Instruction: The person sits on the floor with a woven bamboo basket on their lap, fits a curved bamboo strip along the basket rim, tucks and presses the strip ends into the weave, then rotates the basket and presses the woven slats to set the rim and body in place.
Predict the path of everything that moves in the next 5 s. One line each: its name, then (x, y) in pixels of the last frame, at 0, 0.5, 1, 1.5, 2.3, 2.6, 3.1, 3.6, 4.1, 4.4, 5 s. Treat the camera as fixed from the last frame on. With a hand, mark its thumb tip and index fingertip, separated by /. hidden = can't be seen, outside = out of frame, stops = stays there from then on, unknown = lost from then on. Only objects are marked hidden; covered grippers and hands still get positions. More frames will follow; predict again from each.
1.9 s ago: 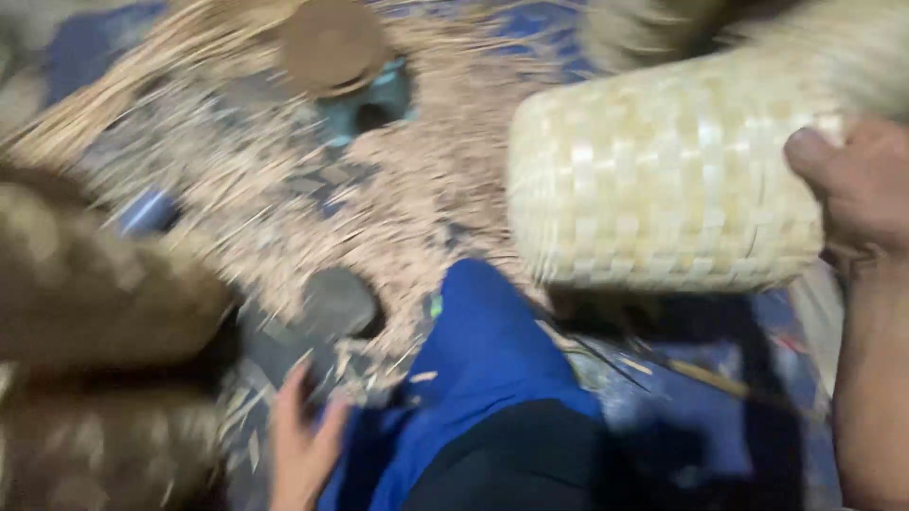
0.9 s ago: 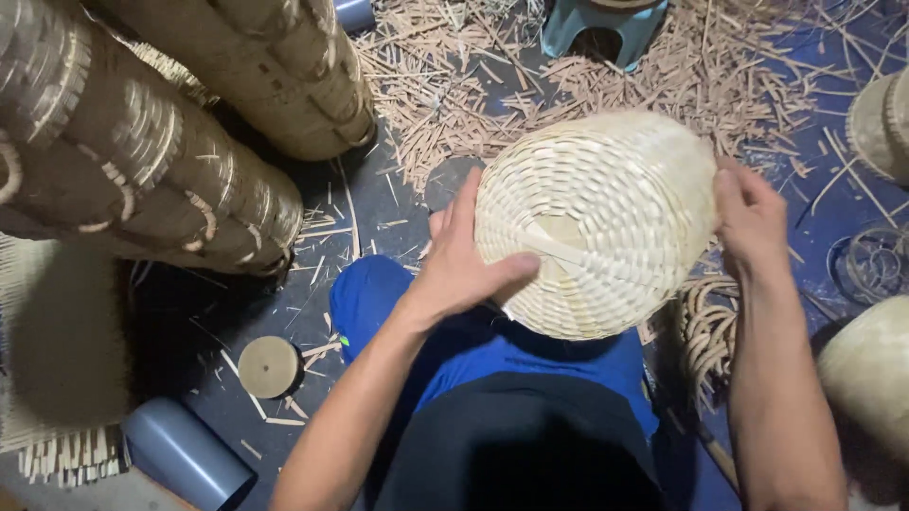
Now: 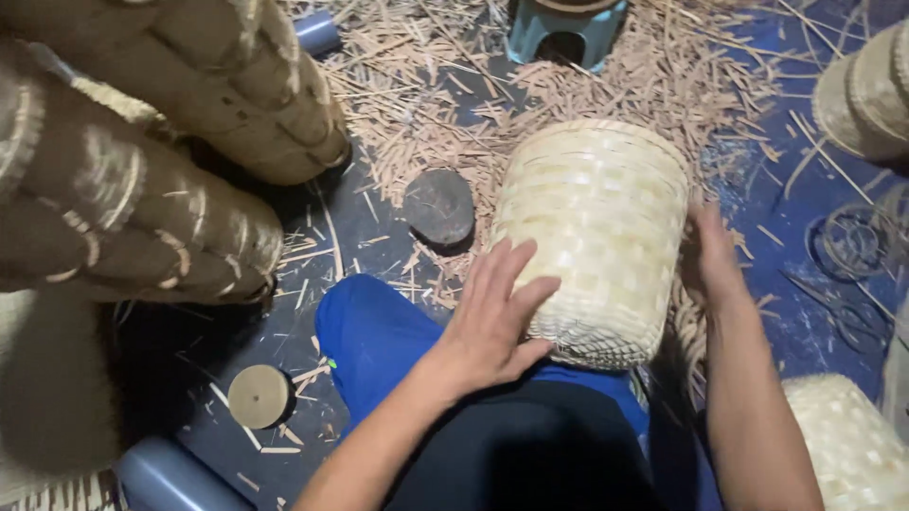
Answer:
woven bamboo basket: (589, 244) (574, 231) (562, 245) (553, 272) (453, 272) (440, 215) (356, 238) (409, 231) (538, 283) (491, 275) (476, 286)
left hand: (550, 350)/(551, 274) (557, 325)/(541, 251) (548, 318)/(537, 272) (536, 300)/(498, 173) (321, 242)/(345, 219) (372, 240)/(394, 242) (445, 263)/(459, 260) (390, 242)/(401, 226) (441, 245)/(426, 162) (416, 268)/(421, 257) (424, 325)/(458, 288)
right hand: (702, 204)/(664, 199) (663, 176)/(636, 173) (650, 194)/(628, 179) (641, 218)/(624, 169) (591, 257)/(545, 232) (557, 128)/(516, 100) (525, 219)/(518, 194) (567, 246)/(554, 228) (572, 171)/(573, 178) (570, 226)/(562, 179) (507, 317)/(543, 241)

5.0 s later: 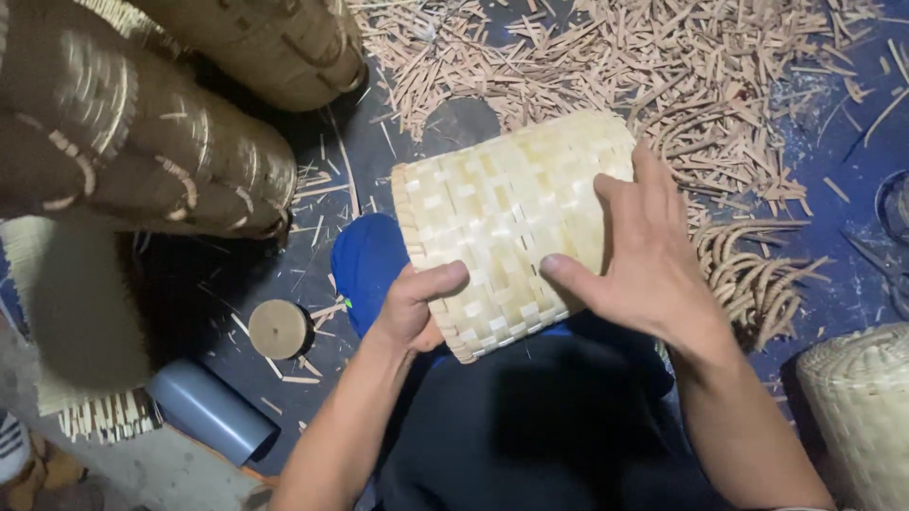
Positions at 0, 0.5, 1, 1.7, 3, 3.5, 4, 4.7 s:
woven bamboo basket: (518, 230) (520, 230) (516, 226) (518, 226) (431, 232) hidden hidden (352, 230)
left hand: (457, 272)/(497, 230) (478, 280)/(501, 232) (472, 277)/(493, 234) (467, 272)/(495, 237) (345, 277)/(347, 242) unknown
right hand: (552, 267)/(603, 181) (544, 279)/(610, 189) (541, 287)/(610, 188) (534, 291)/(609, 185) (648, 189)/(655, 180) (656, 184)/(657, 172) (665, 186)/(671, 180) (574, 164)/(569, 161)

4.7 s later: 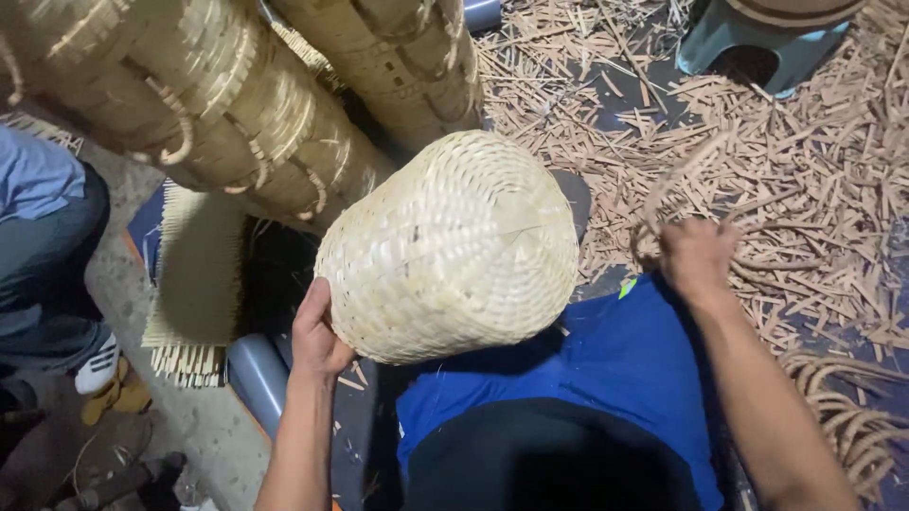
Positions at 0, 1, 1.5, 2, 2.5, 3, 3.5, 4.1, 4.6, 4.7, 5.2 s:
woven bamboo basket: (447, 248) (497, 273) (521, 266) (544, 330) (600, 339) (586, 335) (598, 330) (603, 324) stops
curved bamboo handle strip: (665, 196) (647, 218) (675, 239) (847, 165) (650, 218) (617, 225) (655, 208) (701, 169) (734, 181) (718, 186) (661, 202)
left hand: (324, 279)/(349, 255) (373, 264)/(381, 242) (392, 253)/(395, 242) (524, 267)/(514, 235) (589, 282)/(611, 221) (588, 310)/(590, 220) (585, 351)/(576, 281) (598, 364)/(596, 323) (603, 350)/(573, 310) stops
right hand: (671, 243)/(666, 239) (621, 273)/(623, 227) (656, 282)/(659, 251) outside/(888, 164) (668, 217)/(641, 210) (632, 223)/(613, 212) (664, 209)/(650, 198) (731, 165)/(695, 172) (759, 170)/(741, 184) (744, 184)/(738, 205) (687, 194)/(673, 187)

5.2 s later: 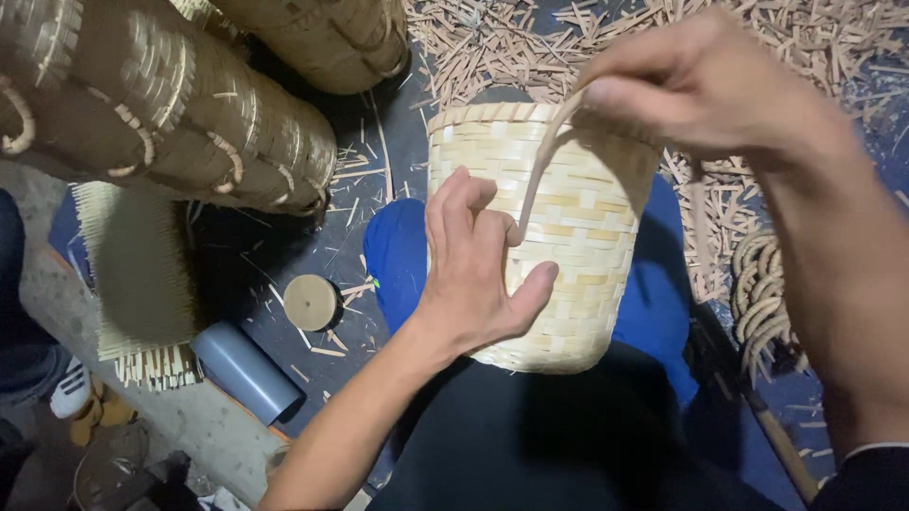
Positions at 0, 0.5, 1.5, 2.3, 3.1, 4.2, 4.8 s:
woven bamboo basket: (540, 238) (533, 234) (526, 268) (520, 237) (528, 233) (524, 234) (531, 240)
curved bamboo handle strip: (579, 97) (569, 107) (516, 148) (529, 120) (528, 118) (530, 115) (534, 98)
left hand: (546, 271)/(507, 235) (537, 301)/(505, 275) (502, 184)/(491, 121) (492, 120)/(502, 105) (495, 111)/(504, 97) (497, 107)/(505, 97) (495, 96)/(523, 100)
right hand: (603, 81)/(590, 78) (590, 103)/(577, 100) (539, 156)/(525, 141) (546, 222)/(540, 125) (540, 228)/(546, 126) (540, 226)/(559, 128) (549, 137)/(568, 124)

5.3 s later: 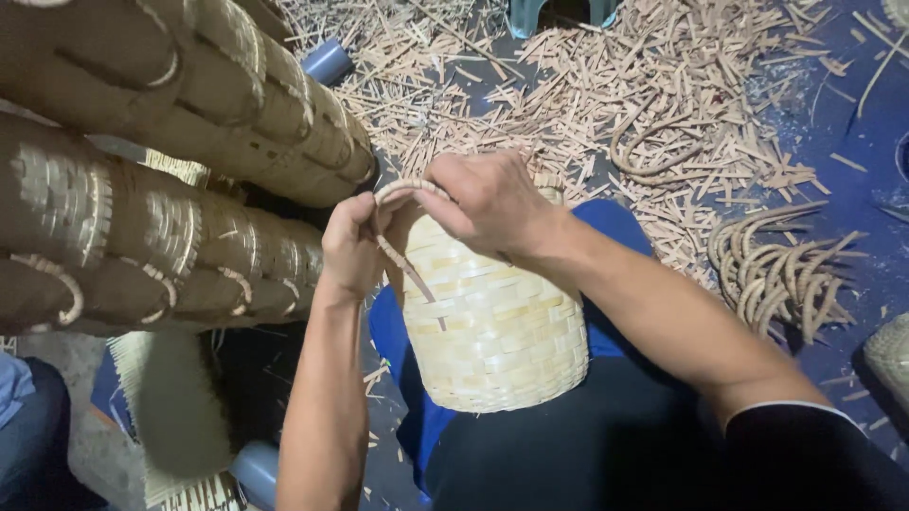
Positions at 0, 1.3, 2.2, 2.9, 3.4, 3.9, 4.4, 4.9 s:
woven bamboo basket: (490, 295) (520, 292) (570, 253) (517, 296) (530, 299) (528, 299) (527, 278) (519, 279)
curved bamboo handle strip: (406, 187) (476, 200) (453, 264) (423, 338) (441, 339) (452, 326) (413, 305) (408, 308)
left hand: (370, 202)/(419, 195) (459, 199)/(480, 197) (434, 286)/(431, 265) (451, 333)/(430, 329) (453, 348)/(443, 328) (451, 329)/(446, 317) (468, 362)/(458, 337) (468, 349)/(450, 350)
right hand: (422, 194)/(439, 184) (494, 215)/(522, 227) (557, 207)/(545, 150) (510, 275)/(487, 210) (547, 255)/(508, 211) (532, 268)/(491, 217) (524, 217)/(497, 200) (516, 223)/(492, 203)

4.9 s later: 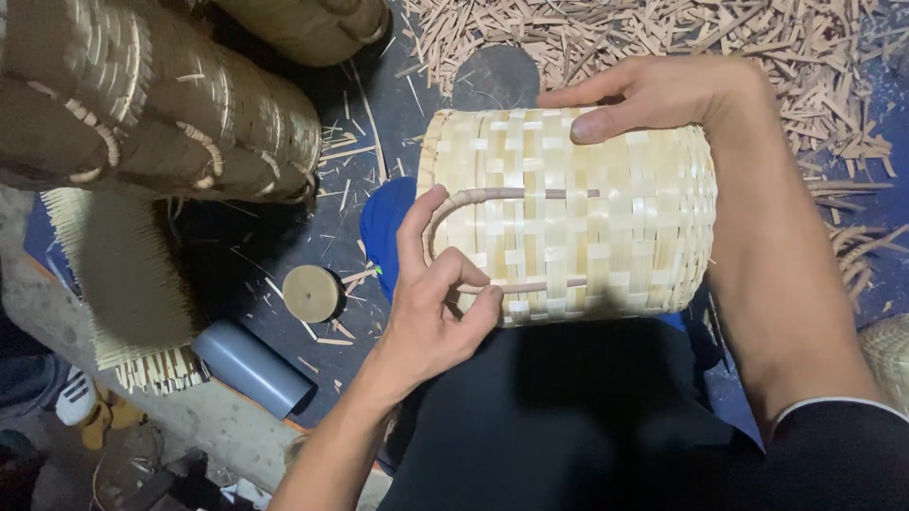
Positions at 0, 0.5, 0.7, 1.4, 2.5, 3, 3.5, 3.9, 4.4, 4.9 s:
woven bamboo basket: (568, 216) (570, 211) (568, 220) (577, 214) (480, 275) (324, 266) (324, 263) (317, 249) (326, 271) (340, 253)
curved bamboo handle strip: (432, 227) (434, 230) (434, 241) (459, 259) (407, 420) (344, 381) hidden hidden hidden hidden
curved bamboo handle strip: hidden hidden hidden hidden hidden (570, 116) (549, 80) (498, 100) (401, 137) (433, 155)
left hand: (495, 288)/(475, 286) (500, 298)/(487, 280) (501, 299)/(489, 286) (467, 313)/(428, 231) (308, 246)/(347, 201) (217, 302)/(213, 271) (186, 315)/(198, 309) (166, 299)/(167, 274) (159, 269)/(174, 259) (208, 243)/(210, 239)
right hand: (577, 144)/(547, 111) (578, 147)/(546, 113) (575, 148)/(542, 114) (594, 156)/(555, 116) (628, 115)/(542, 113) (581, 154)/(582, 151) (537, 123)/(536, 101) (420, 241)/(405, 129) (427, 291)/(403, 157) (449, 294)/(437, 175)

